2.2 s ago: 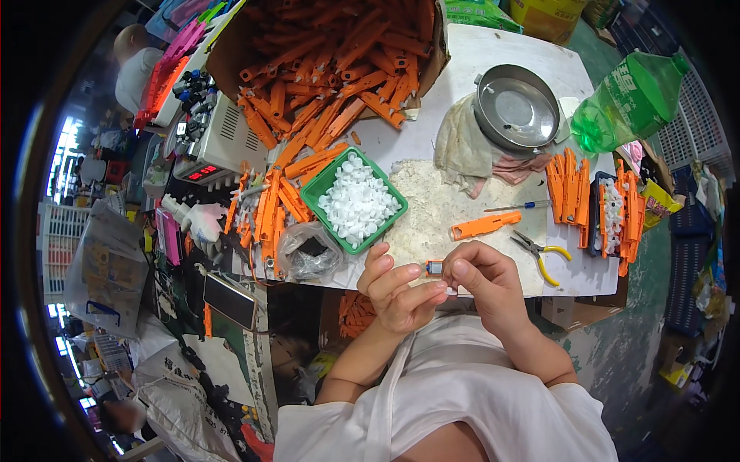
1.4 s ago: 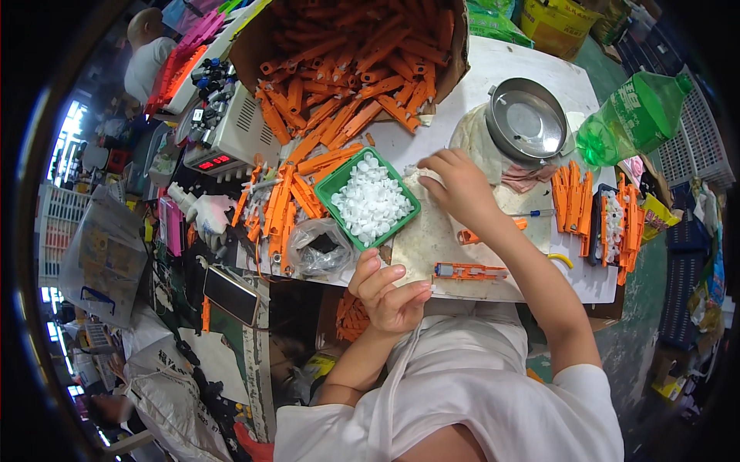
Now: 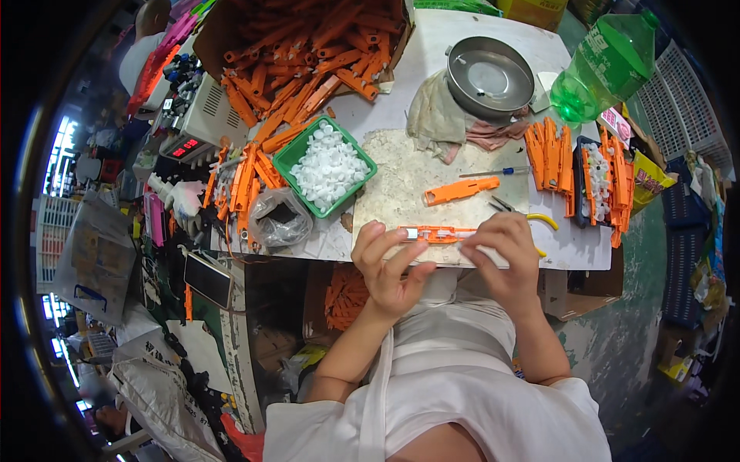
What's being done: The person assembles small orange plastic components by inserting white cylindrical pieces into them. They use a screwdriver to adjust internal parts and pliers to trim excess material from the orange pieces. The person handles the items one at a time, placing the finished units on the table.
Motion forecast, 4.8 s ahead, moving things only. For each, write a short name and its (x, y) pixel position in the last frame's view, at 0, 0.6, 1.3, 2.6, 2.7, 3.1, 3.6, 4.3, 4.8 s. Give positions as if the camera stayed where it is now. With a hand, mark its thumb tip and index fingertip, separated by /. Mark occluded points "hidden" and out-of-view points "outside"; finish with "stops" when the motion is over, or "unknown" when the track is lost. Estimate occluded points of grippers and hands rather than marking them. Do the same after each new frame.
orange plastic cover half: (461, 191) (461, 191) (461, 191) (461, 191) (461, 191) (461, 191) (461, 191) (451, 197) (427, 235)
stained white rag: (437, 115) (437, 115) (437, 115) (436, 103) (437, 101) (433, 88) (437, 114) stops
left hand: (436, 264)/(423, 247) (432, 265)/(425, 240) (434, 262)/(434, 240) (451, 136)/(449, 130) (449, 130)/(446, 126) (447, 126)/(443, 115) (413, 238)/(407, 206) (410, 252)/(402, 223) (414, 252)/(408, 221)
right hand: (463, 253)/(469, 242) (442, 245)/(442, 233) (445, 247)/(443, 227) (488, 231)/(493, 223) (488, 231)/(492, 224) (492, 231)/(494, 224) (465, 245)/(471, 228) (460, 214)/(455, 189) (442, 250)/(435, 227)

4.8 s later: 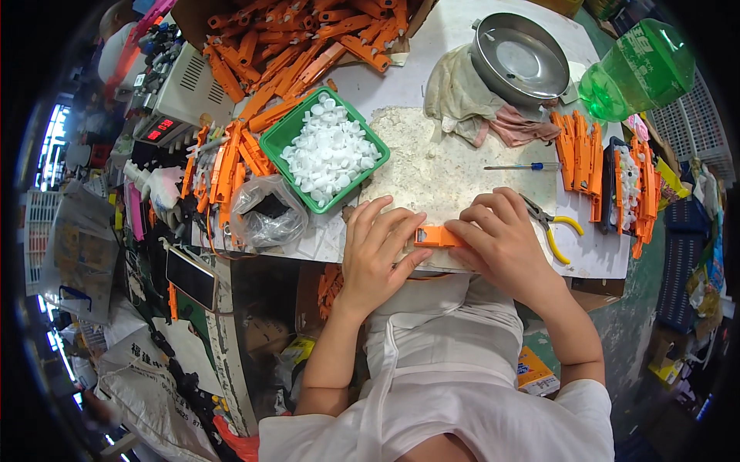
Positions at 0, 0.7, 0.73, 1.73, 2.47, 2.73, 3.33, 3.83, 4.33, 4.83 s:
orange casing with motor: (445, 241) (465, 246) (464, 249) (480, 274) (430, 255) (443, 246) (462, 253) (454, 228) (535, 119) (531, 118)
orange plastic cover half: (445, 236) (466, 239) (464, 241) (481, 270) (432, 255) (446, 245) (465, 252) (457, 227) (536, 118) (532, 117)
red and yellow power lead: hidden hidden hidden hidden hidden hidden (455, 321) (451, 317) (495, 264) (498, 263)
left hand: (427, 253)/(422, 217) (424, 251)/(425, 233) (426, 250)/(426, 233) (445, 280)/(435, 268) (428, 290)/(451, 276) (440, 275)/(460, 265) (476, 277)/(479, 263) (478, 255)/(469, 232) (465, 216)/(446, 182) (465, 216)/(462, 198)
right hand: (460, 252)/(455, 227) (496, 247)/(510, 240) (495, 246)/(510, 240) (533, 280)/(515, 258) (525, 269)/(512, 267) (498, 238)/(497, 231) (479, 315)/(503, 295) (462, 277)/(485, 266) (525, 154)/(538, 165) (522, 153)/(535, 167)

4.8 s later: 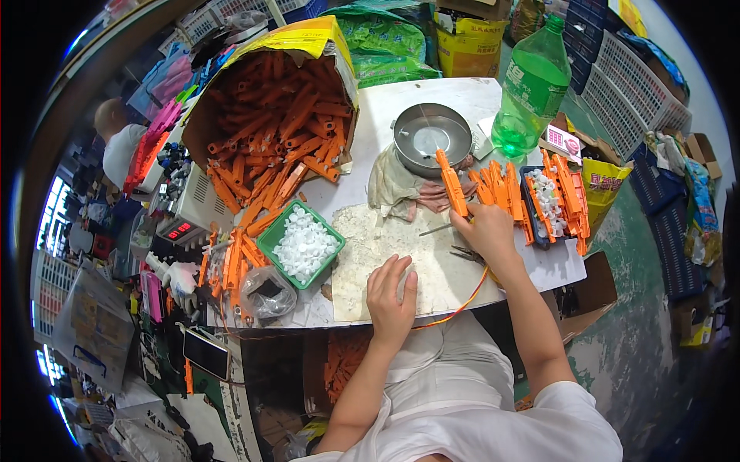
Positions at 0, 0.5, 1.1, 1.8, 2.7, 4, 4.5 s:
orange casing with motor: hidden hidden hidden hidden hidden (403, 241) (418, 239)
orange plastic cover half: hidden hidden hidden hidden hidden (401, 239) (416, 237)
red and yellow power lead: (460, 308) (460, 309) (461, 298) (426, 350) (430, 358) (414, 341) (418, 342)
left hand: (412, 275)/(407, 262) (412, 275)/(410, 264) (415, 271)/(412, 262) (366, 266)/(360, 252) (314, 178)/(321, 162) (400, 261)/(407, 256) (409, 252)/(427, 249)
right hand: (450, 214)/(468, 220) (446, 214)/(465, 220) (451, 205)/(466, 208) (419, 336)/(430, 327) (442, 329)/(449, 325) (412, 291)/(436, 282) (430, 282)/(447, 278)

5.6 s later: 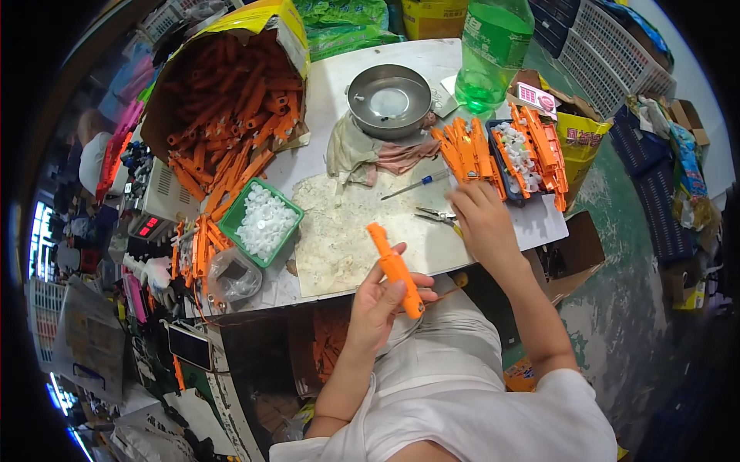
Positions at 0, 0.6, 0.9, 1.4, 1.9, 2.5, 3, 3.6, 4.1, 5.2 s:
orange casing with motor: (394, 270) (382, 282) (379, 287) (380, 284) (383, 283) (377, 274) (384, 279) (405, 290) (342, 275) (371, 259)
orange plastic cover half: (394, 268) (381, 280) (377, 286) (380, 282) (383, 281) (374, 275) (381, 280) (403, 290) (341, 271) (370, 258)
blue-handled screwdriver: (415, 185) (420, 253) (423, 250) (433, 265) (433, 279) (432, 291) (433, 296) (426, 236) (403, 241) (429, 255)
left hand: (399, 281)/(397, 247) (390, 293)/(389, 258) (387, 303)/(391, 270) (389, 299)/(391, 265) (394, 302)/(390, 264) (383, 289)/(385, 252) (390, 292)/(389, 259) (397, 295)/(415, 273) (352, 286)/(341, 249) (373, 271)/(370, 242)
right hand: (456, 209)/(455, 197) (434, 261)/(428, 248) (435, 261)/(429, 249) (444, 276)/(435, 260) (440, 283)/(434, 279) (441, 299)/(433, 288) (437, 299)/(430, 296) (415, 244)/(408, 232) (403, 254)/(402, 248) (439, 262)/(432, 253)

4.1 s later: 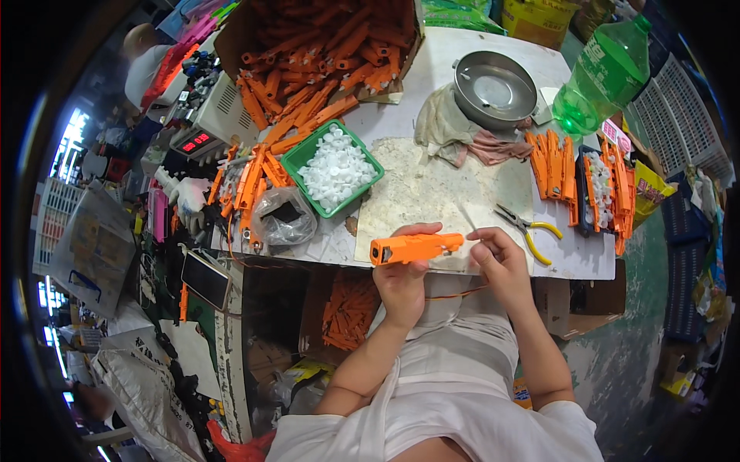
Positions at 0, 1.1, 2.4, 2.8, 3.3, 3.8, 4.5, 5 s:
orange casing with motor: (416, 249) (447, 242) (447, 245) (447, 245) (446, 254) (440, 244) (446, 247) (441, 234)
orange plastic cover half: (416, 245) (445, 239) (446, 243) (445, 242) (445, 252) (436, 244) (442, 244) (441, 232)
blue-handled screwdriver: (476, 232) (505, 256) (508, 263) (493, 268) (497, 273) (488, 284) (484, 281) (492, 281)
left hand: (428, 265)/(419, 221) (447, 254)/(450, 224) (453, 261)/(450, 228) (452, 256)/(450, 221) (456, 267)/(450, 227) (449, 247)/(449, 222) (455, 248)/(454, 228) (448, 241)/(452, 219)
right hand: (475, 245)/(474, 239) (514, 265)/(508, 254) (516, 272)/(507, 269) (504, 276)/(495, 268) (505, 278)/(494, 272) (497, 293)/(488, 279) (503, 300)/(488, 278) (497, 289)/(488, 281)

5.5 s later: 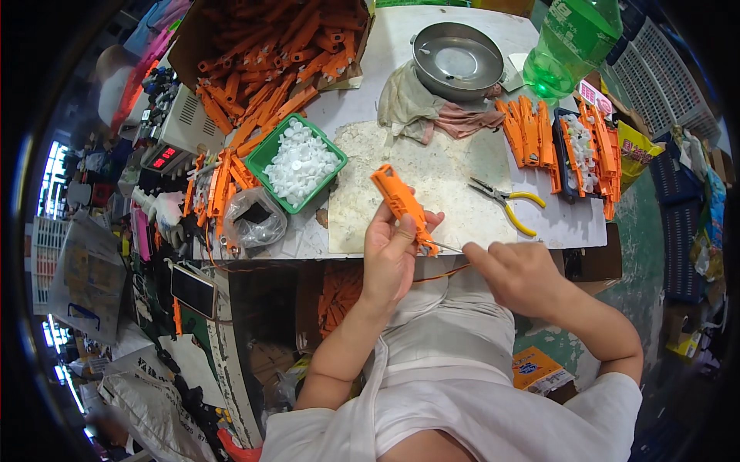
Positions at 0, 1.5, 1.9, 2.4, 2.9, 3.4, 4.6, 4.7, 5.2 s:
orange casing with motor: (405, 210) (414, 231) (412, 233) (418, 227) (417, 231) (414, 233) (413, 231) (419, 229) hidden
orange plastic cover half: (407, 208) (446, 174) stops
blue-handled screwdriver: (465, 253) (470, 146) stops
left hand: (409, 212)/(410, 188) (391, 244)/(391, 223) (402, 256)/(415, 241) (389, 249)/(377, 214) (406, 261)/(409, 242) (411, 252)/(412, 244) (397, 229)/(398, 217) (397, 227)/(400, 218) (483, 246)/(497, 235)
right hand: (488, 266)/(471, 249) (428, 241)/(426, 215) (422, 246)/(419, 223) (471, 215)/(475, 198) (433, 235)/(428, 220) unknown

